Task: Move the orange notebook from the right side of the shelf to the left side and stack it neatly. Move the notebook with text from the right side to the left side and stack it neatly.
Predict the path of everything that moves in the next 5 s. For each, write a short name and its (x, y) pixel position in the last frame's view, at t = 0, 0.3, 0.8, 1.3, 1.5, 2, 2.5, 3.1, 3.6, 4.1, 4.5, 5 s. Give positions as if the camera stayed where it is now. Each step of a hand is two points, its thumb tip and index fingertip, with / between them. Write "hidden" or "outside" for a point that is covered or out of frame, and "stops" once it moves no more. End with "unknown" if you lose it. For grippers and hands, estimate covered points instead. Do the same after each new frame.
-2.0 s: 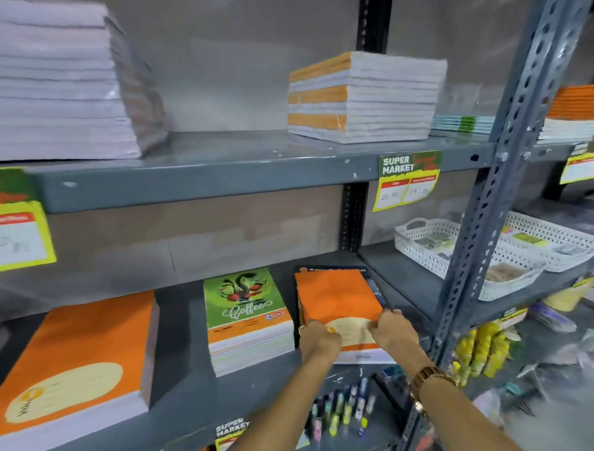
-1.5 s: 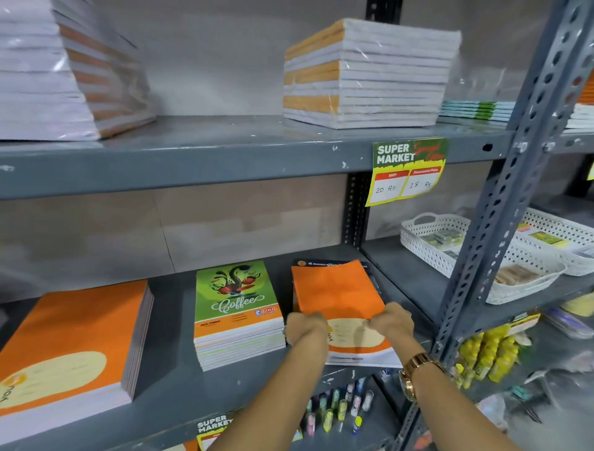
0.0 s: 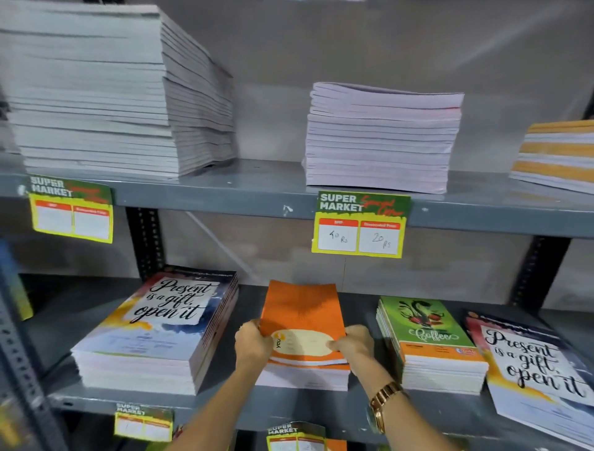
"Present is a gift" notebook: (531, 367) (531, 367) (531, 367) (531, 367) (539, 374) (533, 373) (527, 337) (379, 286) (258, 275) (194, 301) (190, 304) (192, 306)
left hand: (266, 336)/(272, 331) (268, 340)/(266, 332) (356, 335)/(364, 318) (472, 376)/(471, 362) (514, 401)/(511, 402) (510, 396)/(500, 395) (514, 351)/(523, 356) (342, 305)/(347, 308) (182, 298)/(178, 292) (99, 330)/(94, 333) (87, 335)/(83, 343) (97, 341)/(85, 334)
right hand: (325, 346)/(334, 343) (330, 343)/(347, 339) (432, 337)/(431, 327) (581, 390)/(577, 381) outside outside outside (440, 322)/(443, 323) (281, 300)/(285, 302) (200, 316)/(205, 317) (182, 323)/(187, 330) (202, 334)/(202, 342)

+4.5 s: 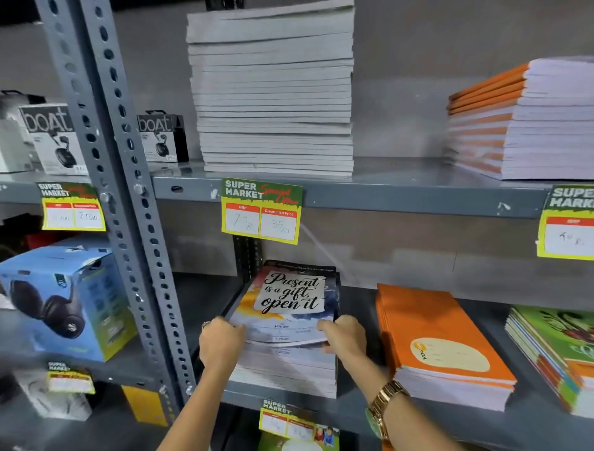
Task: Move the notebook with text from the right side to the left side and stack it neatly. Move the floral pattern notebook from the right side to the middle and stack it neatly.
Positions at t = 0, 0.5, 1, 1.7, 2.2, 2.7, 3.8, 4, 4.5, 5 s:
floral notebook: outside outside outside outside outside outside outside outside outside (593, 341)
left hand: (234, 331)/(232, 339) (245, 338)/(231, 330) (364, 331)/(364, 307) outside outside outside outside outside outside outside
right hand: (318, 325)/(324, 332) (339, 337)/(345, 346) (465, 336)/(458, 327) outside outside outside outside outside outside outside

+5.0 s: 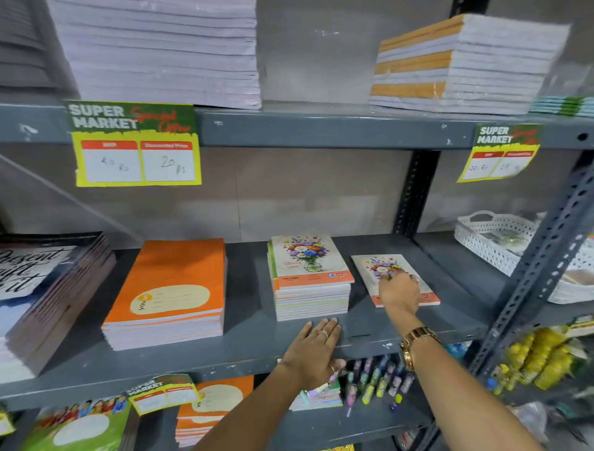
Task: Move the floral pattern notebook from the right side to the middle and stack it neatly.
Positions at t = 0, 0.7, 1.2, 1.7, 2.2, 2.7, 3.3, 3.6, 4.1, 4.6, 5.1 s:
floral notebook: (392, 276) (409, 273) (419, 265) (355, 242) (306, 258) (311, 257) (313, 256) (313, 257) stops
left hand: (345, 355)/(339, 320) (379, 343)/(371, 309) (374, 347)/(370, 313) (337, 350)/(333, 316) (298, 338)/(296, 308) (290, 290)/(273, 267) (290, 283)/(277, 265) (287, 290)/(273, 268) (284, 291)/(276, 271) (280, 294)/(276, 273) (288, 288)/(277, 264)
right hand: (387, 274)/(392, 281) (403, 295)/(432, 291) (430, 272)/(439, 273) (384, 255)/(378, 253) (341, 262)/(339, 269) (360, 258)/(349, 268) (353, 260)/(334, 275) (353, 261)/(335, 278) (353, 265)/(336, 280) (349, 266)/(331, 279) (339, 295)/(323, 274)

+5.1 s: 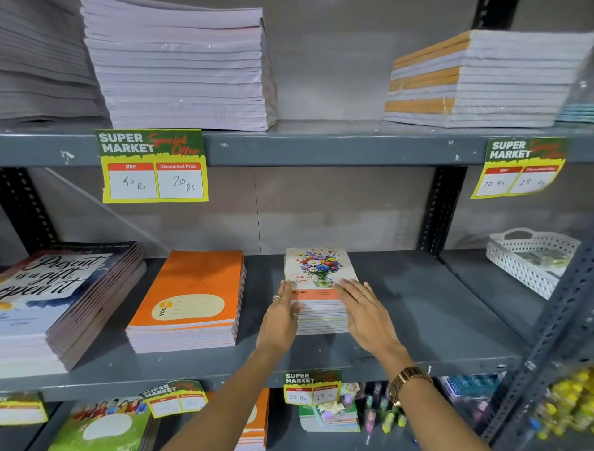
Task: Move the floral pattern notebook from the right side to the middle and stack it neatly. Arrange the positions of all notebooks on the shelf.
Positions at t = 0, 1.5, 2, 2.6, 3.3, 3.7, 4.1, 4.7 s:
orange notebook: (192, 286) (192, 286) (192, 285) (192, 286) (187, 286) (178, 289) stops
left hand: (299, 302)/(290, 278) (233, 318)/(228, 281) (173, 328)/(172, 294) (167, 326)/(172, 296) (161, 325)/(168, 296) (139, 326)/(133, 285) (19, 356)/(37, 296) outside
right hand: (352, 312)/(336, 289) (279, 311)/(279, 298) (198, 321)/(208, 290) (197, 322)/(208, 294) (200, 326)/(206, 295) (170, 318)/(197, 288) (79, 324)/(91, 287) (9, 334)/(24, 302)

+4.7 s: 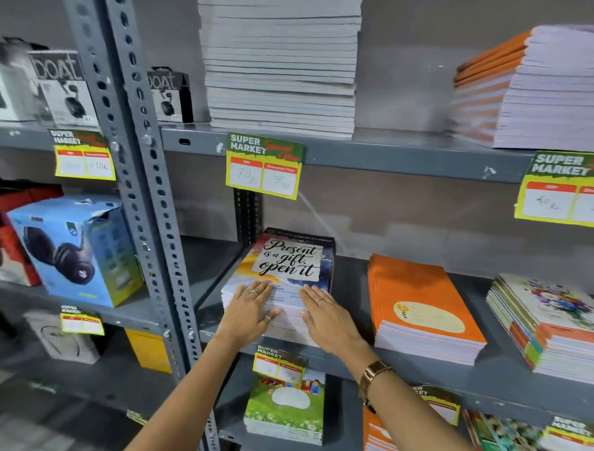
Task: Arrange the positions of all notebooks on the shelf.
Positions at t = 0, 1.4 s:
right hand: (300, 306)/(300, 280) (300, 322)/(301, 316)

